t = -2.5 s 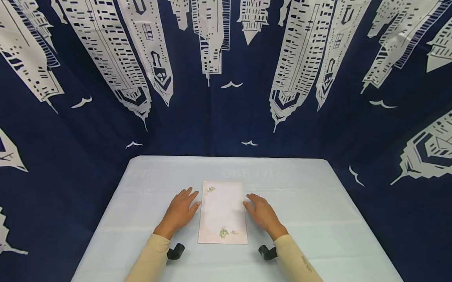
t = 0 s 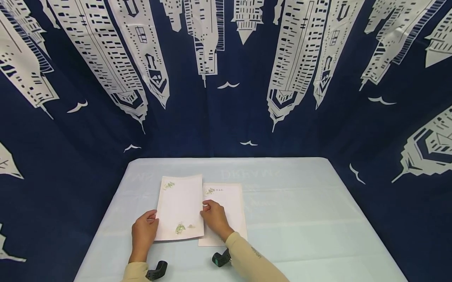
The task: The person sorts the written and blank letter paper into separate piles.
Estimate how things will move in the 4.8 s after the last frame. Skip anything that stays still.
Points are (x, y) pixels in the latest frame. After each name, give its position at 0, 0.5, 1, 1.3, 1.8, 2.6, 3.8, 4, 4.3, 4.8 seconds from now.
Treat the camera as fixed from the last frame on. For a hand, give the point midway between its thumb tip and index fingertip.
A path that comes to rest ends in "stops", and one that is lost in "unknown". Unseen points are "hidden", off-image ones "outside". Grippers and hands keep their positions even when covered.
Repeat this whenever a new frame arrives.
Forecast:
blank floral letter paper: (180, 207) (174, 214) stops
written floral letter paper: (225, 213) (225, 213) (225, 213) (225, 213) (225, 213) (221, 213) (263, 210) (266, 212) (269, 213) (271, 214)
left hand: (161, 216) (153, 223) (160, 219) (182, 215) (206, 216) (208, 216) (247, 212) (252, 215) (255, 220) (257, 217)
right hand: (207, 209) (200, 217) (215, 214) (237, 209) (248, 213) (250, 211) (291, 210) (294, 212) (298, 214) (298, 213)

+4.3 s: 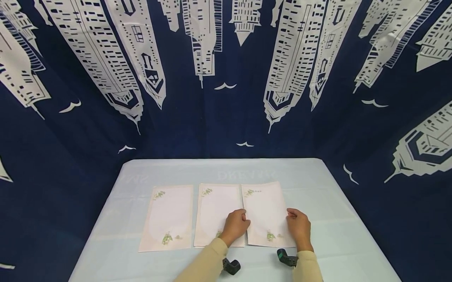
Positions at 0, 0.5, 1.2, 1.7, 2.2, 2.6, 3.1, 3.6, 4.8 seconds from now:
blank floral letter paper: (220, 215) (220, 215) (220, 215) (220, 215) (218, 215) (218, 213) (205, 207) (174, 212) (169, 217)
left hand: (252, 221) (254, 218) (209, 208) (203, 213) (206, 215) (202, 214) (186, 213) (156, 221) (153, 222)
right hand: (294, 214) (294, 213) (258, 213) (247, 214) (242, 215) (243, 210) (231, 207) (202, 210) (208, 213)

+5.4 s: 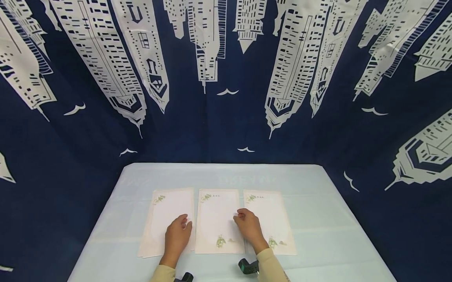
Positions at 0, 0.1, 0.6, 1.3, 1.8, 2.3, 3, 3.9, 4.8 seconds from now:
written floral letter paper: (219, 220) (219, 220) (223, 220) (224, 221) (238, 218) (260, 219) (265, 221) stops
left hand: (194, 219) (200, 219) (208, 219) (206, 217) (221, 218) (244, 218) (250, 221) (214, 213) (208, 216)
right hand: (241, 214) (242, 215) (243, 218) (248, 216) (265, 215) (286, 216) (294, 218) (265, 214) (243, 217)

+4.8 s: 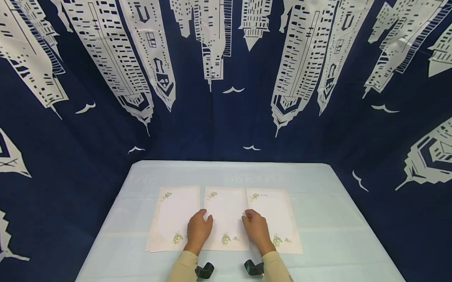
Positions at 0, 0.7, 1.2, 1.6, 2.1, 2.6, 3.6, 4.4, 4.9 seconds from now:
blank floral letter paper: (225, 218) (229, 217) (221, 213) (199, 208) (178, 213) (177, 216) stops
left hand: (214, 214) (214, 215) (204, 209) (181, 209) (159, 215) (155, 218) (198, 216) (213, 219) (211, 219)
right hand: (249, 215) (252, 214) (247, 210) (226, 207) (205, 212) (202, 214) (250, 215) stops

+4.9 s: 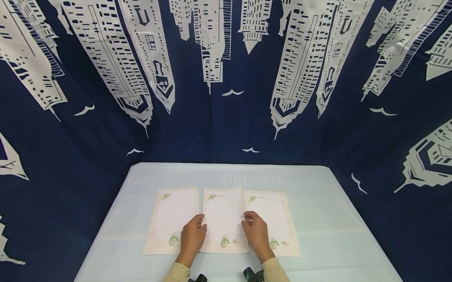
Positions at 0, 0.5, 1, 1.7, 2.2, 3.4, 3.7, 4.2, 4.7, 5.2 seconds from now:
written floral letter paper: (224, 220) (229, 216) (252, 215) (270, 221) stops
blank floral letter paper: hidden hidden (224, 218) (224, 218) (224, 218) (224, 218) (226, 220) (224, 220) (221, 221) (205, 217)
left hand: (210, 221) (212, 217) (235, 215) (252, 222) (254, 223) (210, 218) (210, 218) (207, 216) (203, 214) (186, 215)
right hand: (248, 218) (255, 214) (278, 215) (297, 221) (300, 223) (247, 220) (247, 220) (248, 217) (246, 216) (230, 211)

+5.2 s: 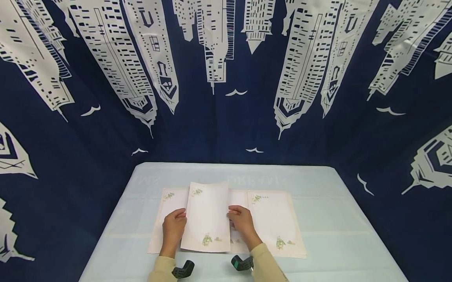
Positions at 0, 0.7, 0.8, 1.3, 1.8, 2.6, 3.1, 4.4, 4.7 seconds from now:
blank floral letter paper: (208, 217) (178, 219) stops
written floral letter paper: (239, 204) (239, 204) (239, 204) (239, 204) (239, 204) (239, 204) (231, 223) (240, 218) (251, 217)
left hand: (190, 214) (159, 220) (157, 220) (157, 220) (171, 217) (208, 219) (213, 219) (218, 218) (231, 218)
right hand: (233, 211) (205, 214) (204, 214) (205, 215) (227, 217) (255, 220) (253, 221) (262, 217) (278, 215)

